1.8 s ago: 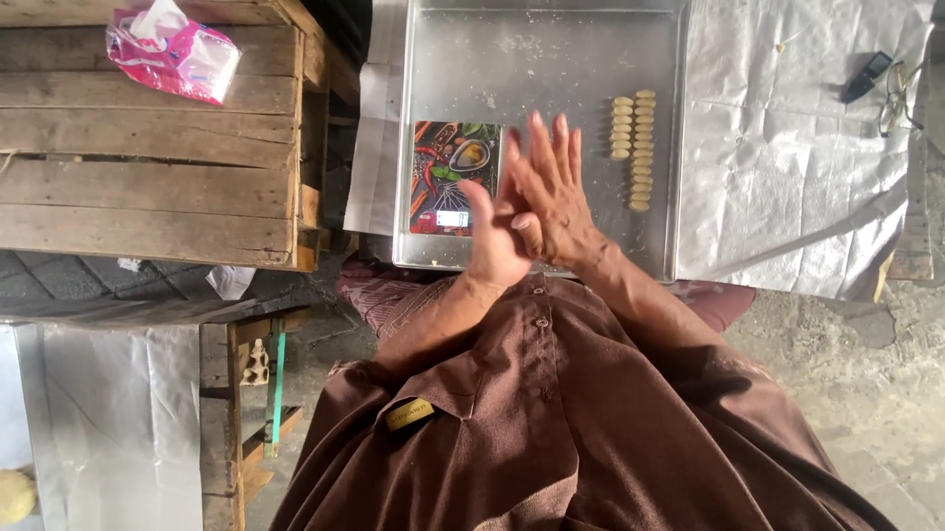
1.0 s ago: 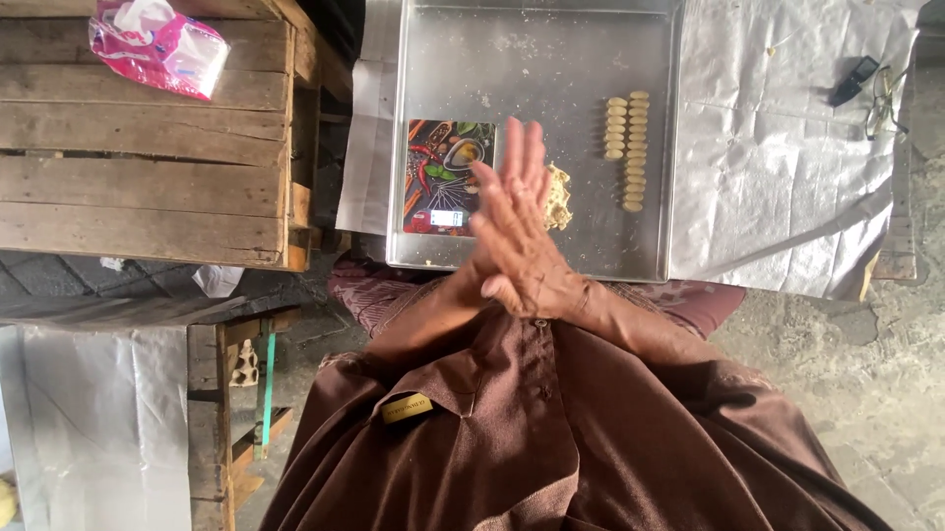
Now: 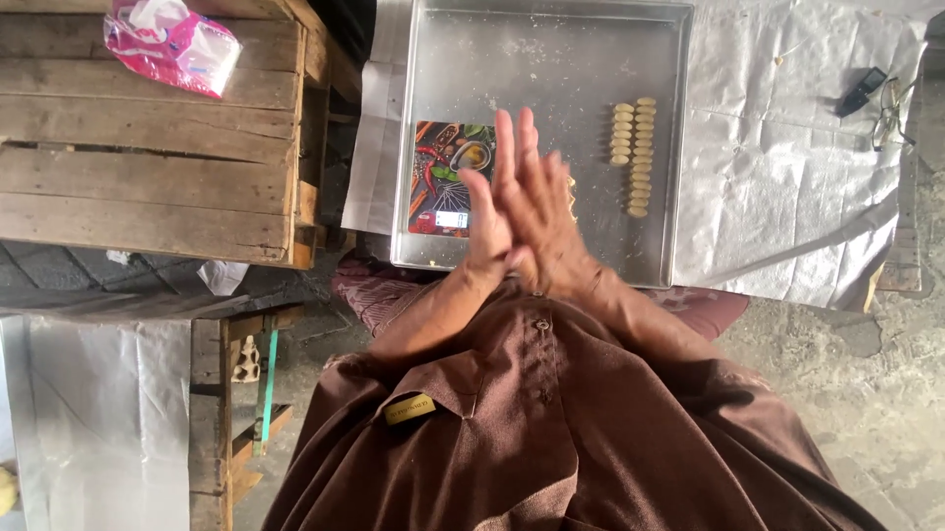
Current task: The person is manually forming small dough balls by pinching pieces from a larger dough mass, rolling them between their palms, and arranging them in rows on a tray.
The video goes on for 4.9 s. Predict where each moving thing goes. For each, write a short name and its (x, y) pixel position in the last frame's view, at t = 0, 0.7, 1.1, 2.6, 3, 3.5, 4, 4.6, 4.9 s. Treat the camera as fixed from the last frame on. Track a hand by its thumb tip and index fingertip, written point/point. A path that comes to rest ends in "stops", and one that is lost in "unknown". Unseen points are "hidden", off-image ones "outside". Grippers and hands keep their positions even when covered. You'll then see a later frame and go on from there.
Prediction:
left hand: (463, 196)/(503, 113) (486, 183)/(525, 129) (471, 192)/(527, 131) (501, 206)/(559, 168) (481, 208)/(509, 134) (474, 181)/(528, 126) (472, 190)/(524, 134) (476, 193)/(533, 156) (485, 195)/(543, 162)
right hand: (510, 258)/(500, 172) (502, 306)/(487, 223) (530, 226)/(532, 149) (511, 308)/(473, 234) (511, 277)/(494, 204) (524, 248)/(517, 176) (530, 221)/(529, 144) (518, 244)/(514, 157) (498, 291)/(476, 214)

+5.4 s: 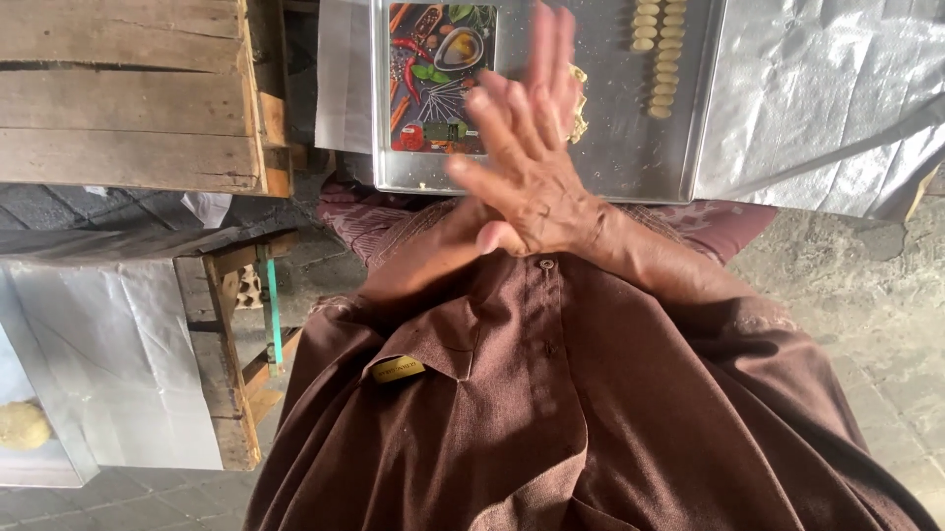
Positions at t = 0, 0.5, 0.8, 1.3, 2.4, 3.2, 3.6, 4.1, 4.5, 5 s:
left hand: (442, 81)/(516, 7) (460, 120)/outside (521, 135)/(502, 71) (469, 91)/(543, 31) (494, 87)/(552, 73) (467, 70)/(541, 20) (478, 83)/(536, 46) (457, 136)/(491, 114) (444, 128)/(477, 110) (445, 129)/(477, 112)
right hand: (489, 240)/(460, 143) (497, 209)/(472, 89) (514, 148)/(502, 36) (504, 178)/(481, 68) (505, 98)/(504, 10) (571, 66)/(563, 18) (544, 135)/(540, 132) (649, 62)/(648, 65) (632, 51)/(634, 49) (634, 63)/(640, 57)

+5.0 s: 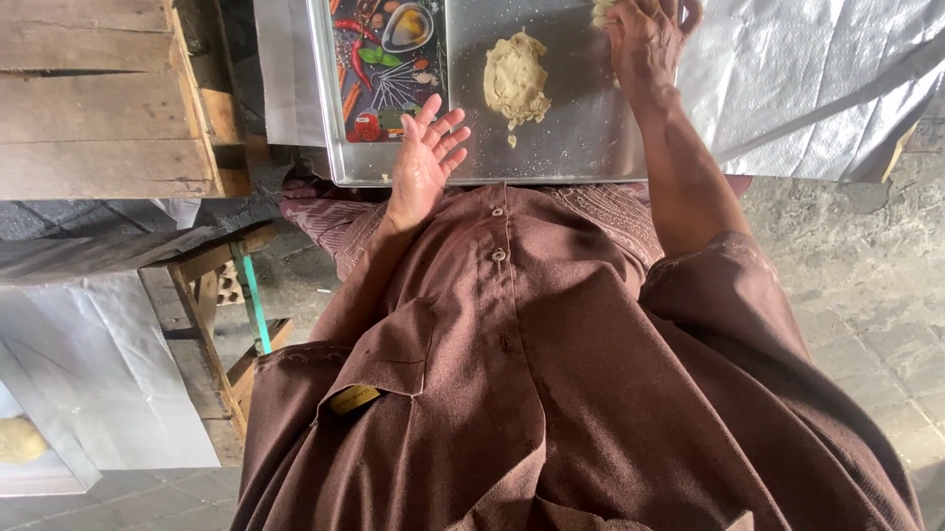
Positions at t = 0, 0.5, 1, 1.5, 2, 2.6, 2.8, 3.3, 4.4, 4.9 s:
large pale dough lump: (517, 80) (522, 76) (531, 77) (521, 105) (531, 134) (533, 134) (528, 133) (522, 141) (515, 149) (519, 93)
left hand: (404, 122)/(439, 97) (510, 111)/(520, 66) (500, 72)/(529, 25) (528, 131)/(528, 128) (517, 149)/(527, 104) (514, 136)/(526, 113) (502, 137)/(522, 115) (491, 121)/(494, 91) (367, 193)/(372, 203) (353, 243)/(351, 248)
right hand: (607, 28)/(612, 23) (522, 111)/(554, 35) (527, 106)/(548, 45) (553, 102)/(537, 90) (540, 150)/(531, 108) (560, 138)/(531, 119) (536, 82)/(512, 64) (521, 52)/(512, 59) (500, 174)/(485, 131) (510, 78)/(509, 75)

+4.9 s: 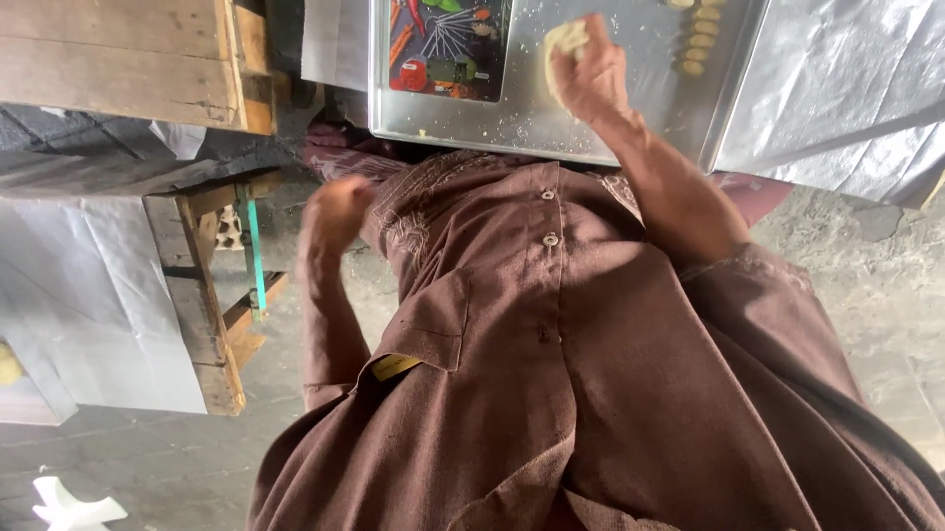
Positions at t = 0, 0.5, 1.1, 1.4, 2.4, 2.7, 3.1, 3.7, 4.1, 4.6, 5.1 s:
large pale dough lump: (567, 56) (589, 69) (589, 53) (581, 83) (588, 68) (588, 80) (583, 84) (596, 82) (571, 66) (588, 91) (579, 93)
left hand: (370, 193)/(367, 199) (564, 58)/(585, 49) (579, 58)/(575, 13) (575, 47)/(578, 59) (561, 37)/(596, 46) (574, 28)/(581, 57) (553, 5)/outside (584, 64)/(613, 44) (558, 7)/(570, 45) (597, 27)/(603, 60) outside
right hand: (565, 36)/(562, 33) (618, 30)/(614, 19) (631, 41)/(611, 69) (632, 39)/(601, 55) (650, 17)/outside (638, 31)/(605, 54) (649, 17)/(620, 29) (647, 19)/(628, 17) (641, 44)/(593, 23) (622, 33)/(614, 47) (626, 16)/(589, 51)

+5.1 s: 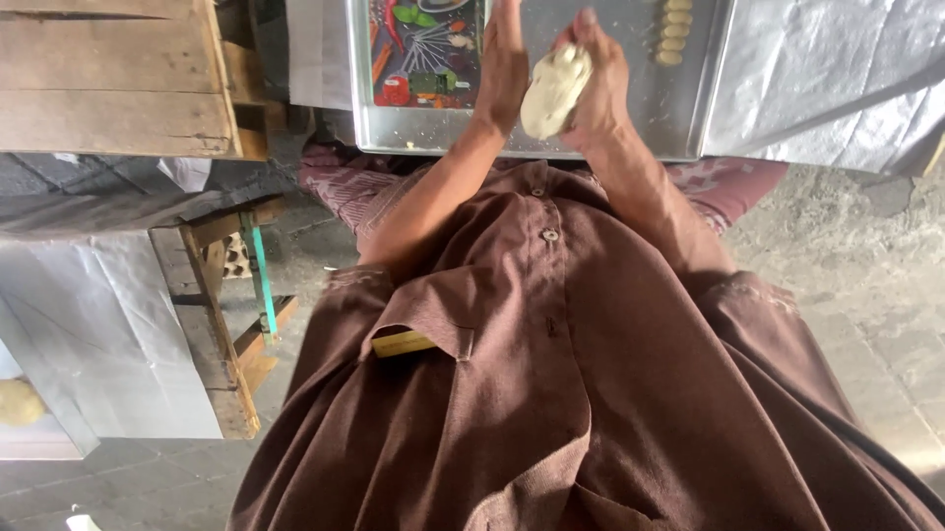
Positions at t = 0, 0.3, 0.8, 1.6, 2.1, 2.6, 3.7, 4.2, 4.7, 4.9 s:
large pale dough lump: (555, 93) (585, 62) (541, 77) (577, 53) (561, 52) (580, 87) (560, 81) (572, 79) (560, 52) (557, 62)
left hand: (509, 4)/outside (586, 57)/(593, 11) (529, 18)/(545, 10) (560, 51)/(559, 4) (557, 39)/(562, 29) (594, 45)/outside (538, 25)/(562, 38) (515, 12)/outside (519, 17)/(564, 19) (519, 16)/(553, 30)
right hand: (589, 13)/(559, 51) (610, 17)/(591, 38) (556, 26)/(543, 9) (631, 12)/outside (577, 43)/(559, 1) (595, 35)/(571, 51) (614, 35)/(595, 14) (611, 7)/(585, 41) (589, 41)/outside (573, 42)/(563, 26)

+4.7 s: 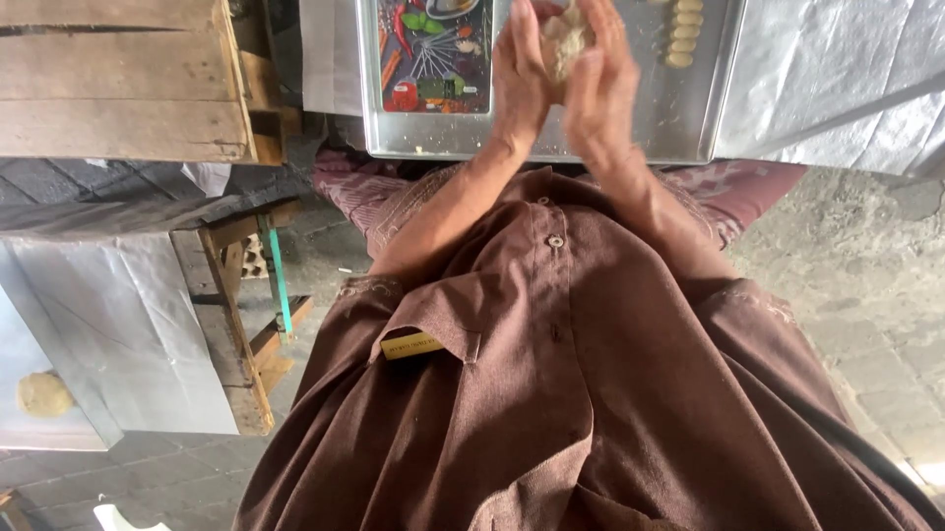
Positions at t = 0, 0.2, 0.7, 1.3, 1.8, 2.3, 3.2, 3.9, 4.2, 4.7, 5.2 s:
large pale dough lump: (564, 49) (563, 58) (566, 74) (570, 69) (559, 49) (565, 59) (570, 87) (573, 76) (572, 75) (547, 70) (559, 60)
left hand: (524, 14)/(570, 15) (523, 13)/(559, 26) (537, 9)/(558, 46) (533, 16)/outside outside/(532, 29) (528, 0)/(544, 5) (562, 122)/(566, 37) (561, 98)/(561, 50) (559, 90)/(554, 67) (526, 77)/(527, 82) (551, 58)/(534, 45)
right hand: (592, 37)/outside (577, 38)/(568, 23) (597, 23)/(566, 61) (563, 45)/(571, 44) (580, 38)/(578, 27) (559, 80)/(552, 62) (564, 127)/(570, 52) (583, 83)/(586, 37) (584, 79)/(593, 70) (545, 83)/(561, 45) (576, 36)/(581, 16)

